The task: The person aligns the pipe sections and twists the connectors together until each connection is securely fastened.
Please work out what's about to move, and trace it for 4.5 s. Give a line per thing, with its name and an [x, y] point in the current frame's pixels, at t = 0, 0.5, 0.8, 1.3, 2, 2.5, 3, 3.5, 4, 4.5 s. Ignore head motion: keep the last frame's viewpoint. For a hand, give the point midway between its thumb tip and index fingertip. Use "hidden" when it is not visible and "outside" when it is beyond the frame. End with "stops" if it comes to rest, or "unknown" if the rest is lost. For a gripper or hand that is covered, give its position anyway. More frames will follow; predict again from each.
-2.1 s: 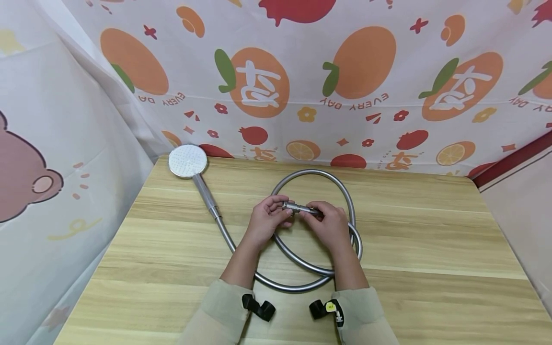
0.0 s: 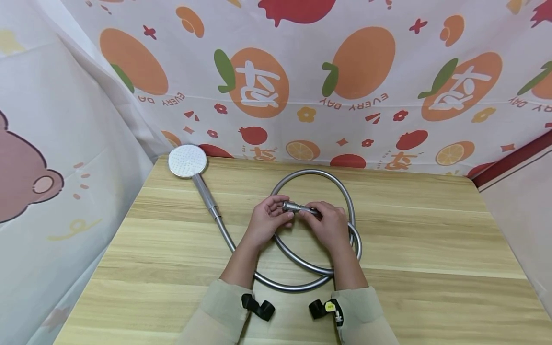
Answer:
small chrome valve connector: [291, 207] [291, 207] [290, 207] [291, 206] [291, 207] [291, 207] [292, 207] [292, 207] [300, 196] [352, 180]
right hand: [289, 210] [288, 210] [288, 210] [288, 209] [288, 210] [288, 209] [288, 209] [288, 210] [298, 201] [350, 198]

